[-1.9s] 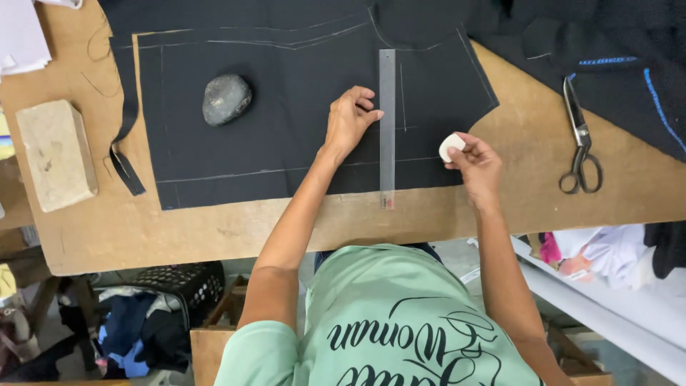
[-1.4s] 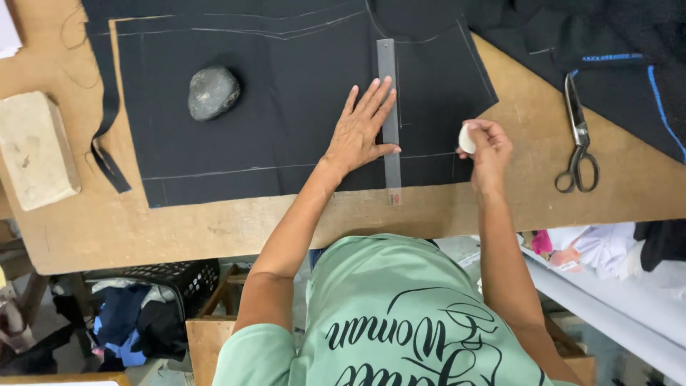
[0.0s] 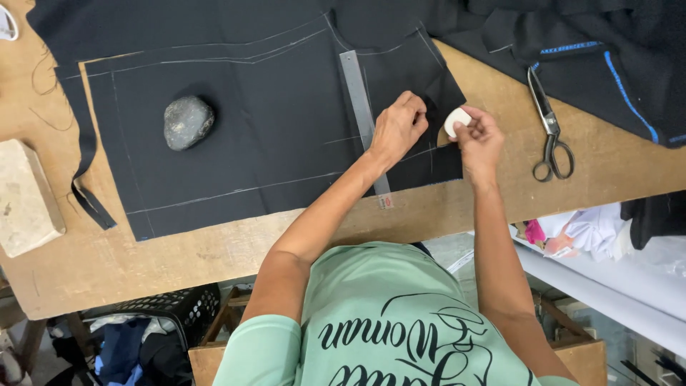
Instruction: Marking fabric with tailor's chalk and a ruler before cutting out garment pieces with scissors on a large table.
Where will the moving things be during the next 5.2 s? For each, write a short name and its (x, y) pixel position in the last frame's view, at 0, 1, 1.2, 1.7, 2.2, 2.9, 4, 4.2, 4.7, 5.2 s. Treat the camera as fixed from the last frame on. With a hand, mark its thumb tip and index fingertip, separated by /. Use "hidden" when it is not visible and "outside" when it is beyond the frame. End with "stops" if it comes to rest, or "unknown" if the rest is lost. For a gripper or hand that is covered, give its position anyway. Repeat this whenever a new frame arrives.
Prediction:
left hand: (421, 118)/(423, 114) (371, 152)/(362, 98) (372, 151)/(361, 97) (371, 150)/(362, 97) (372, 149)/(362, 97) (372, 149)/(363, 97) (373, 148)/(362, 97) (372, 149)/(362, 98) (368, 149)/(360, 99) (364, 150)/(357, 102)
right hand: (455, 123)/(463, 108) (444, 122)/(448, 113) (443, 121)/(448, 110) (443, 119)/(447, 109) (443, 119)/(448, 109) (443, 119)/(448, 110) (426, 134)/(422, 123) (410, 140)/(404, 132) (396, 130)/(398, 124) (394, 104)/(390, 97)

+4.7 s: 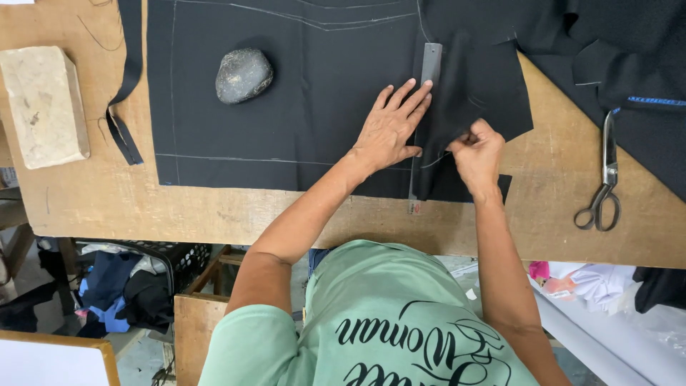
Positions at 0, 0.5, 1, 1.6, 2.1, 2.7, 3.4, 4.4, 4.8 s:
metal ruler: (420, 129) (420, 129) (420, 129) (420, 144) (425, 145) (409, 141) (361, 129) (373, 118) (373, 118)
white tailor's chalk: hidden hidden (460, 69) (485, 165) hidden hidden (444, 224) (408, 203) (407, 202)
left hand: (419, 153)/(429, 99) (415, 153)/(424, 102) (420, 157)/(425, 107) (421, 141)/(459, 107) (418, 150)/(443, 91) (397, 152)/(428, 99) (354, 131)/(410, 126) (360, 124)/(415, 120) (359, 124)/(413, 123)
right hand: (451, 140)/(456, 135) (460, 113)/(458, 106) (467, 78)/(461, 65) (487, 167)/(495, 155) (449, 188)/(460, 195) (455, 252)/(454, 254) (445, 223)/(463, 223) (410, 201)/(420, 193) (409, 199)/(419, 192)

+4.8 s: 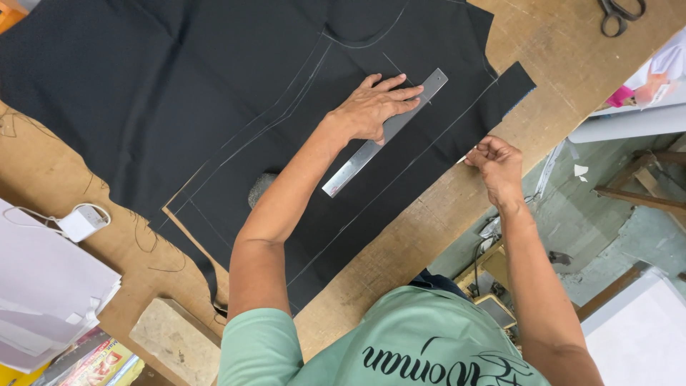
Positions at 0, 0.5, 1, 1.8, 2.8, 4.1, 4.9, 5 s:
left hand: (380, 145)/(416, 104) (379, 143)/(415, 104) (376, 144)/(418, 102) (377, 144)/(418, 101) (377, 137)/(419, 101) (383, 121)/(412, 99) (391, 119)/(418, 99) (393, 135)/(418, 112)
right hand: (467, 154)/(469, 142) (467, 154)/(471, 143) (468, 154)/(477, 151) (467, 153)/(477, 150) (445, 137)/(446, 125) (469, 183)/(476, 171) (468, 105)/(476, 91) (498, 105)/(512, 92)

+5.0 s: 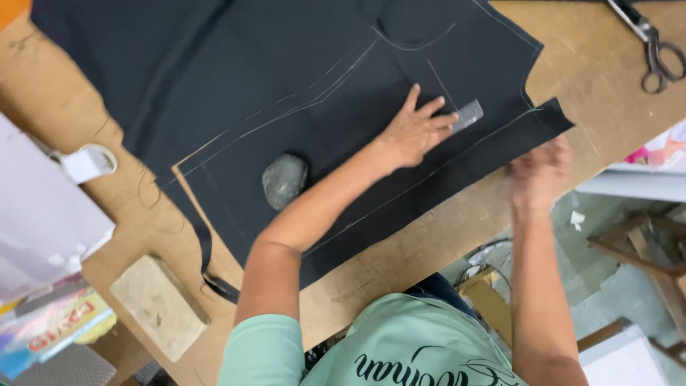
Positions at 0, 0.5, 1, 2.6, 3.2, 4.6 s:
metal ruler: (416, 148) (412, 185) (424, 199) (263, 237) (247, 217) (257, 199)
white tailor's chalk: hidden (573, 150) (497, 162) (261, 164) (210, 119) (184, 181)
left hand: (422, 148)/(452, 130) (450, 221)/(449, 182) (436, 228)/(404, 208) unknown
right hand: (532, 140)/(550, 131) (587, 131)/(585, 131) (474, 177)/(465, 160) (266, 187)/(262, 195) (184, 130)/(179, 124) (187, 182)/(188, 189)

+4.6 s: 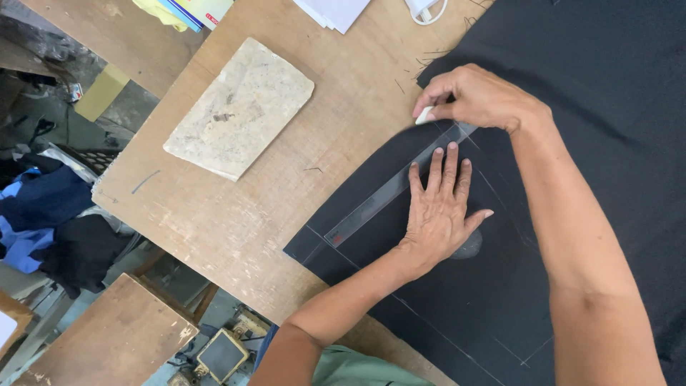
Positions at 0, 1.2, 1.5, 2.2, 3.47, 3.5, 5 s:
metal ruler: (399, 184) (396, 183) (398, 181) (396, 184) (392, 186) (392, 186) (372, 200)
white tailor's chalk: (426, 115) (430, 123) (435, 120) (428, 126) (416, 134) (413, 136) (390, 158)
left hand: (491, 208)/(467, 159) (489, 206)/(469, 156) (488, 207)/(470, 154) (488, 207)/(467, 153) (489, 208)/(468, 152) (489, 208)/(467, 152) (477, 218)/(445, 164)
right hand: (426, 119)/(414, 119) (433, 129)/(418, 124) (440, 123)/(422, 124) (429, 131)/(418, 127) (419, 137)/(406, 132) (417, 138)/(404, 135) (394, 156)/(382, 156)

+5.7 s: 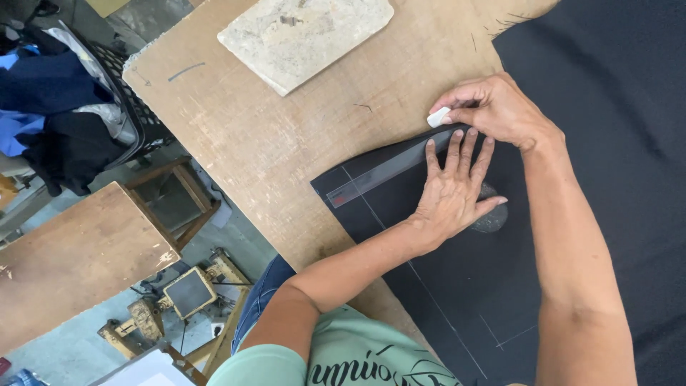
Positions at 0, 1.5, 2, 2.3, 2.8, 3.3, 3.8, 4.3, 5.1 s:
metal ruler: (405, 164) (390, 173) (383, 176) (382, 177) (382, 173) (364, 186) (361, 189) (362, 187) (339, 203)
white tailor's chalk: (438, 117) (412, 129) (411, 130) (397, 142) (389, 145) (389, 145) (371, 161) (357, 169) (354, 170)
chalk-marked black fabric panel: (507, 270) (495, 273) (493, 269) (489, 270) (484, 279) (480, 285) (473, 287) (468, 291) (462, 294)
left hand: (504, 199)/(490, 140) (486, 209)/(469, 148) (478, 213)/(461, 152) (477, 215)/(462, 156) (476, 211)/(458, 154) (458, 220)/(436, 165) (453, 222)/(433, 168) (453, 222)/(432, 169) (426, 233)/(402, 181)
right hand: (439, 123)/(429, 108) (412, 137)/(403, 122) (411, 136)/(401, 122) (396, 147)/(386, 136) (393, 150)/(380, 139) (389, 152)/(378, 137) (375, 162)/(361, 152) (359, 176)/(347, 165) (354, 178)/(343, 165)

